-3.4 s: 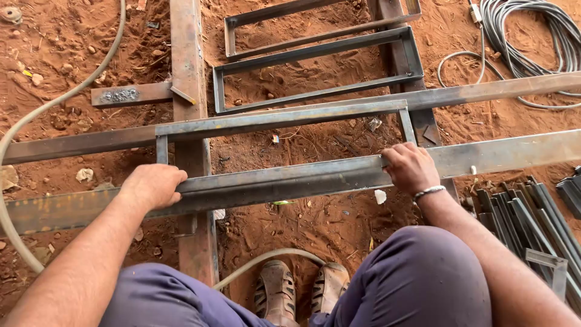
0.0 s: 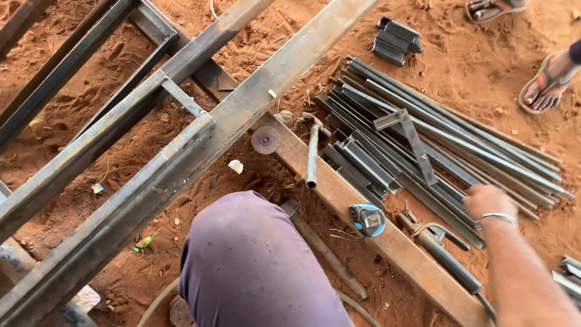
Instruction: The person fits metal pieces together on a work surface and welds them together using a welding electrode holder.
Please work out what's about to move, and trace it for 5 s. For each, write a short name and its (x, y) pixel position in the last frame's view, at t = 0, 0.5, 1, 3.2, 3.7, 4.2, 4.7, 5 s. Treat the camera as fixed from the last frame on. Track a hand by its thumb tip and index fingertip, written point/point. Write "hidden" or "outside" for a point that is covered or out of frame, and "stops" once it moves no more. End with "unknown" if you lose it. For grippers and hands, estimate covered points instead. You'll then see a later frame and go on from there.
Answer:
long steel angle bar with yellowish edge: hidden hidden hidden outside (121, 186) (105, 220) (85, 229) (85, 233)
right hand: (469, 198)/(470, 195) (423, 209)/(429, 204) (426, 207)/(434, 203) (305, 67)/(318, 67) (114, 206)/(110, 191) (110, 220)/(101, 207) (101, 213)/(113, 206) (93, 227)/(101, 218)

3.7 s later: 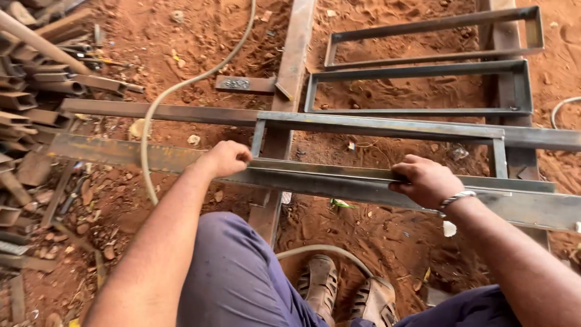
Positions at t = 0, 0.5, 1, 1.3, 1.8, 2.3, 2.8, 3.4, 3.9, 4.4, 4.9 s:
long steel angle bar with yellowish edge: (398, 176) (355, 178) (343, 172) (340, 174) (338, 173) (345, 172) (353, 178) (347, 217) (346, 218) (340, 218) (354, 173)
left hand: (243, 167)/(250, 154) (232, 171)/(237, 155) (229, 169)/(230, 156) (229, 168)/(227, 158) (233, 167)/(232, 156) (233, 168)/(233, 156) (241, 174)/(237, 167) (285, 186)/(270, 150) (345, 210)/(343, 177) (303, 211)/(309, 193) (267, 169)/(264, 160)
right hand: (390, 185)/(393, 173) (371, 187)/(375, 176) (365, 176)/(372, 179) (358, 180)/(363, 179) (490, 191)/(487, 181) (479, 187)/(477, 180) (474, 188)/(477, 194) (459, 205)/(463, 212) (455, 211)/(457, 216) (457, 210)/(459, 215) (478, 188)/(490, 186)

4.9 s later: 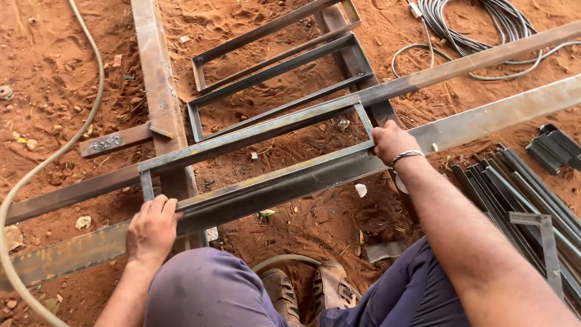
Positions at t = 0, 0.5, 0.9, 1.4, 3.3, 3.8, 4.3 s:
long dark steel angle bar: hidden hidden hidden hidden hidden (560, 240) outside
left hand: (180, 214)/(173, 206) (142, 231)/(140, 223) (148, 226)/(145, 218) (148, 229)/(150, 216) unknown
right hand: (370, 147)/(378, 142) (378, 146)/(378, 145) (380, 149)/(379, 147) (381, 147)/(377, 141) (470, 180)/(472, 180) (491, 176)/(490, 175) outside

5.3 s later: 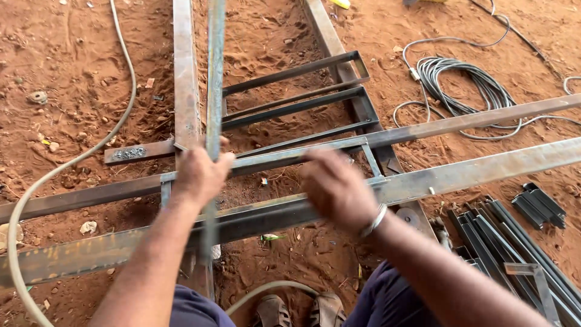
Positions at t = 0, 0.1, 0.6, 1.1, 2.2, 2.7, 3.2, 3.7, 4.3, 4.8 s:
long dark steel angle bar: (214, 109) (231, 94) (225, 186) (246, 182) (240, 193) (286, 180) (301, 163) (268, 173) (263, 178) (263, 178)
left hand: (231, 157)/(227, 148) (222, 156)/(215, 149) (226, 201)/(211, 190) (243, 194)/(229, 184) (244, 201)/(230, 197) (257, 200)/(248, 189) (232, 190)/(221, 163) (194, 200)/(187, 185) (185, 203)/(179, 186) (186, 203)/(179, 186)
right hand: (304, 188)/(300, 172) (310, 161)/(309, 138) (268, 177)/(266, 171) (282, 174)/(277, 166) (286, 175)/(286, 173) (308, 169)/(308, 169) (328, 161)/(325, 154) (280, 173)/(285, 159) (281, 182)/(279, 165) (285, 178)/(283, 169)

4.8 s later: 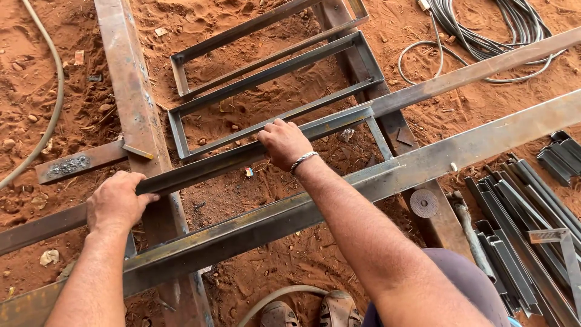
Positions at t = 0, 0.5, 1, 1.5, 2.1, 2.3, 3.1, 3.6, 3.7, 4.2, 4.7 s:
long dark steel angle bar: (243, 155) (245, 151) (260, 143) (250, 151) stops
left hand: (158, 199)/(145, 181) (143, 200)/(118, 175) (135, 198)/(124, 182) (135, 199)/(121, 182) (130, 200)/(120, 185) (133, 200)/(122, 186) (136, 197)/(123, 180) stops
right hand: (269, 152)/(265, 142) (319, 106)/(307, 91) (377, 109)/(376, 89) (375, 112)/(364, 102) (371, 111)/(360, 102) (368, 113)/(359, 102) (362, 115)/(360, 103) stops

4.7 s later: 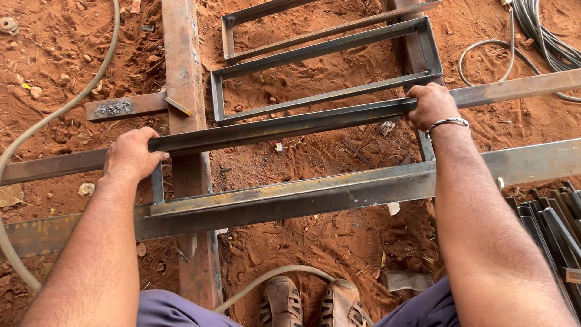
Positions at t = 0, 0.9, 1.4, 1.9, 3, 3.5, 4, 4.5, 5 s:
long steel angle bar with yellowish edge: (295, 190) (295, 190) (288, 165) (285, 166) (242, 156) (244, 160) (276, 164) stops
long dark steel angle bar: (281, 126) (272, 105) stops
short steel angle piece: hidden hidden hidden hidden hidden (504, 265) (519, 147) (269, 128) (304, 141)
short steel angle piece: hidden hidden hidden hidden hidden (512, 266) (528, 146) (444, 79) (422, 110)
left hand: (168, 157)/(156, 139) (179, 193)/(173, 170) (160, 188)/(162, 171) (158, 190)/(156, 179) (164, 161)/(153, 160) (147, 167)/(136, 167) (276, 163)/(275, 128) (285, 131)/(284, 136) (307, 159)/(296, 160)
right hand: (407, 116)/(408, 99) (438, 137)/(431, 108) (418, 145)/(410, 129) (415, 138)/(414, 133) (549, 253)/(553, 247) (496, 259)/(510, 254) (514, 158)/(523, 142) (461, 46)/(439, 58) (415, 90)/(415, 91)

